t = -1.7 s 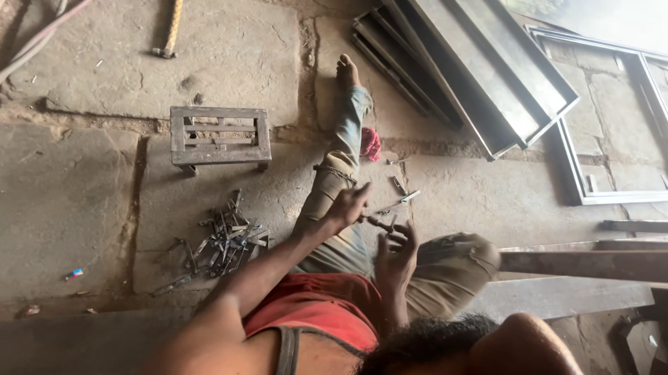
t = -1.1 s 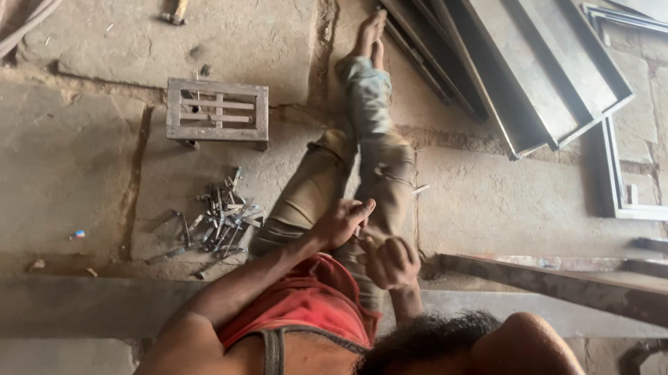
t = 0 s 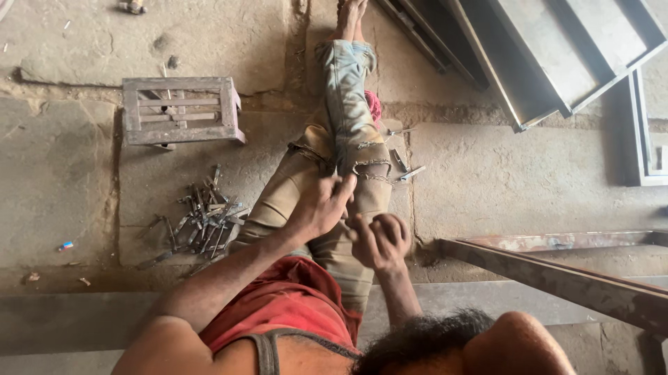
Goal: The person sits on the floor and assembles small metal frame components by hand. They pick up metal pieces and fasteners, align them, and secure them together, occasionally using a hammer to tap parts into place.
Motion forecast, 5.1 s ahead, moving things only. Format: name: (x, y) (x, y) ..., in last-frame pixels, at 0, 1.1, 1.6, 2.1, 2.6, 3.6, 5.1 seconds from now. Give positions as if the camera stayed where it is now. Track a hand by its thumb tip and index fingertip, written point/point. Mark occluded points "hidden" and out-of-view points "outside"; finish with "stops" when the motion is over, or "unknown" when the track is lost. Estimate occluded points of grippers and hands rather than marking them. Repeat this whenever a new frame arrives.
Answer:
T-handle tap wrench: (351, 229) (353, 225) (360, 209) (338, 212) (341, 219) hidden (358, 213)
small flat metal hinge piece: hidden (350, 198) (341, 177) (332, 195) (325, 198) hidden (342, 182)
left hand: (354, 181)/(347, 204) (367, 216)/(349, 209) (347, 168)/(340, 190) (343, 200)/(325, 199) (332, 169)/(328, 197) (374, 220)/(355, 207) (357, 177)/(348, 194)
right hand: (348, 233)/(360, 217) (352, 222)/(357, 212) (356, 232)/(374, 217) (351, 213)/(351, 204) (350, 231)/(362, 211) (364, 202)/(354, 196) (375, 237)/(383, 218)

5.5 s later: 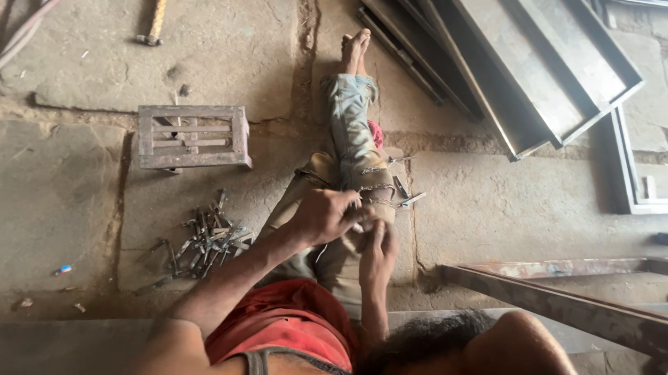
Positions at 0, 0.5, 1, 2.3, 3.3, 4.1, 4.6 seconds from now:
small flat metal hinge piece: (354, 205) (363, 211) (359, 244) (349, 225) (346, 212) (344, 205) (358, 209)
left hand: (367, 212)/(351, 211) (379, 223)/(362, 215) (372, 247)/(362, 246) (364, 236)/(346, 226) (362, 214)/(349, 209) (357, 196)/(348, 205) (376, 217)/(365, 211)
right hand: (383, 228)/(375, 224) (389, 238)/(372, 228) (371, 270)/(378, 251) (371, 238)/(356, 235) (369, 230)/(366, 221) (357, 243)/(375, 227) (376, 230)/(358, 244)

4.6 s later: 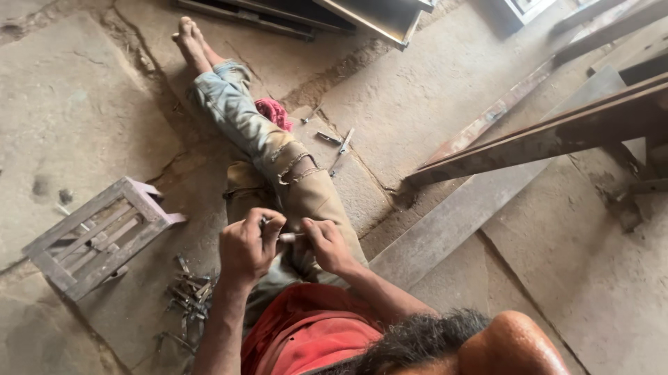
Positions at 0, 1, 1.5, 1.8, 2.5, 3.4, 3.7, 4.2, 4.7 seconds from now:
T-handle tap wrench: (291, 237) (294, 239) (296, 236) (289, 247) (284, 250) (282, 245) (277, 245) (263, 246) hidden
small flat metal hinge piece: (266, 224) (278, 231) (275, 240) (257, 226) (258, 234) (246, 243) (244, 247) (260, 225) hidden
left hand: (284, 220)/(276, 218) (266, 214)/(276, 234) (286, 251)/(263, 253) (267, 228)/(261, 250) (251, 230)/(250, 256) (237, 227)/(253, 250) (232, 229)/(246, 250) (246, 233)/(245, 251) (234, 221)/(232, 229)
right hand: (307, 220)/(303, 242) (302, 250)/(293, 234) (305, 227)/(292, 243) (299, 249)/(289, 238) (290, 257)/(274, 244) (291, 250)/(281, 219) (286, 253)/(270, 231) (274, 263)/(254, 232) (239, 243)/(239, 229)

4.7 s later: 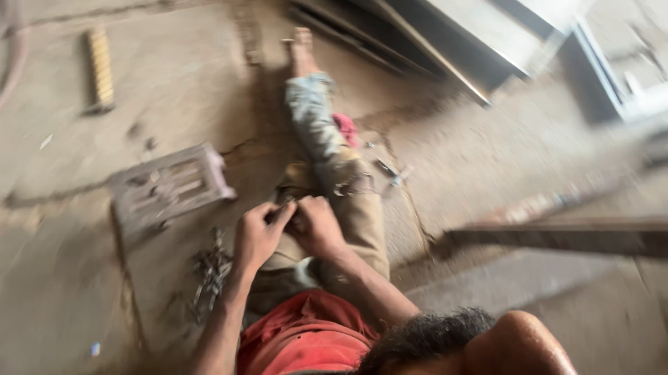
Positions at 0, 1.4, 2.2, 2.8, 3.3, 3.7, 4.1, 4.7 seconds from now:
small flat metal hinge piece: hidden (307, 204) (306, 202) (307, 205) (289, 196) (297, 198) (299, 210) (299, 214)
left hand: (292, 207)/(286, 214) (307, 208)/(298, 210) (306, 208)/(303, 209) (303, 209)/(301, 211) (289, 203)/(288, 203) (296, 205)/(295, 206) (300, 211)/(297, 207) (295, 217)/(293, 215)
right hand: (286, 229)/(290, 215) (293, 231)/(293, 216) (301, 224)/(298, 205) (299, 228)/(300, 215) (299, 228)/(292, 210) (294, 227)/(295, 211) (293, 223)/(302, 213) (288, 234)/(290, 221)

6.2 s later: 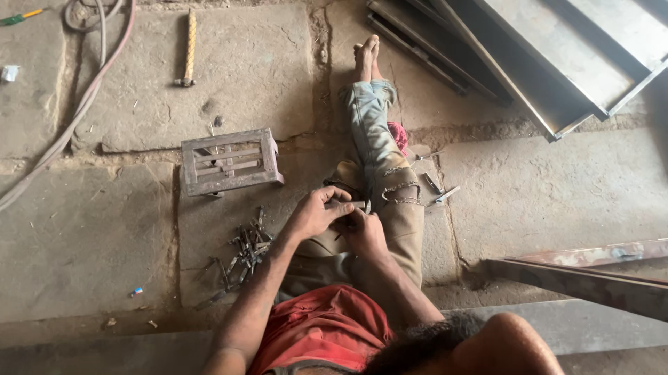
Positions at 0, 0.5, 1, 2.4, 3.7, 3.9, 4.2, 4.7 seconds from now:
T-handle tap wrench: (361, 214) (348, 224) (337, 215) hidden (353, 213) stops
small flat metal hinge piece: (353, 205) (339, 204) (334, 193) (344, 195) (348, 195) (350, 197) (350, 193) (334, 190)
left hand: (351, 207)/(349, 201) (342, 208)/(347, 205) (332, 199)/(333, 201) (340, 199)/(342, 200) (341, 198)/(344, 199) (341, 197)/(345, 199) (340, 194)/(344, 195) (318, 179)/(333, 185)
right hand: (336, 226)/(340, 219) (358, 221)/(340, 222) (332, 225)/(327, 213) (330, 220)/(335, 203) (331, 223)/(339, 202) (329, 221)/(334, 202) (330, 220)/(333, 204) (342, 215)/(339, 200)

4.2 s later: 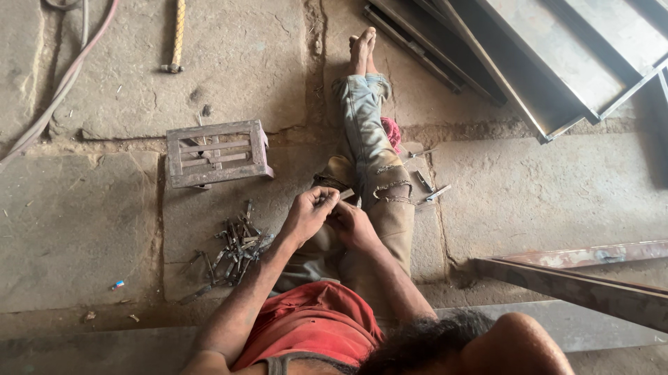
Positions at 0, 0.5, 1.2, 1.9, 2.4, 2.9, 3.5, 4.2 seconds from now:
T-handle tap wrench: (348, 210) (343, 210) (346, 208) (349, 204) (350, 201) (348, 201) (432, 198) hidden
small flat metal hinge piece: (343, 195) (328, 191) (328, 191) (336, 187) (339, 184) (342, 182) hidden hidden
left hand: (334, 196)/(338, 197) (312, 180)/(327, 186) (306, 173)/(329, 184) (316, 169)/(337, 182) (318, 169)/(338, 180) (320, 165)/(341, 177) (280, 190)/(272, 190) (347, 209)/(331, 186)
right hand: (324, 222)/(327, 206) (336, 217)/(333, 201) (335, 215)/(337, 207) (346, 209)/(345, 200) (342, 204)/(354, 202) (345, 212)/(346, 200) (444, 193)/(436, 188) (442, 190)/(448, 195)

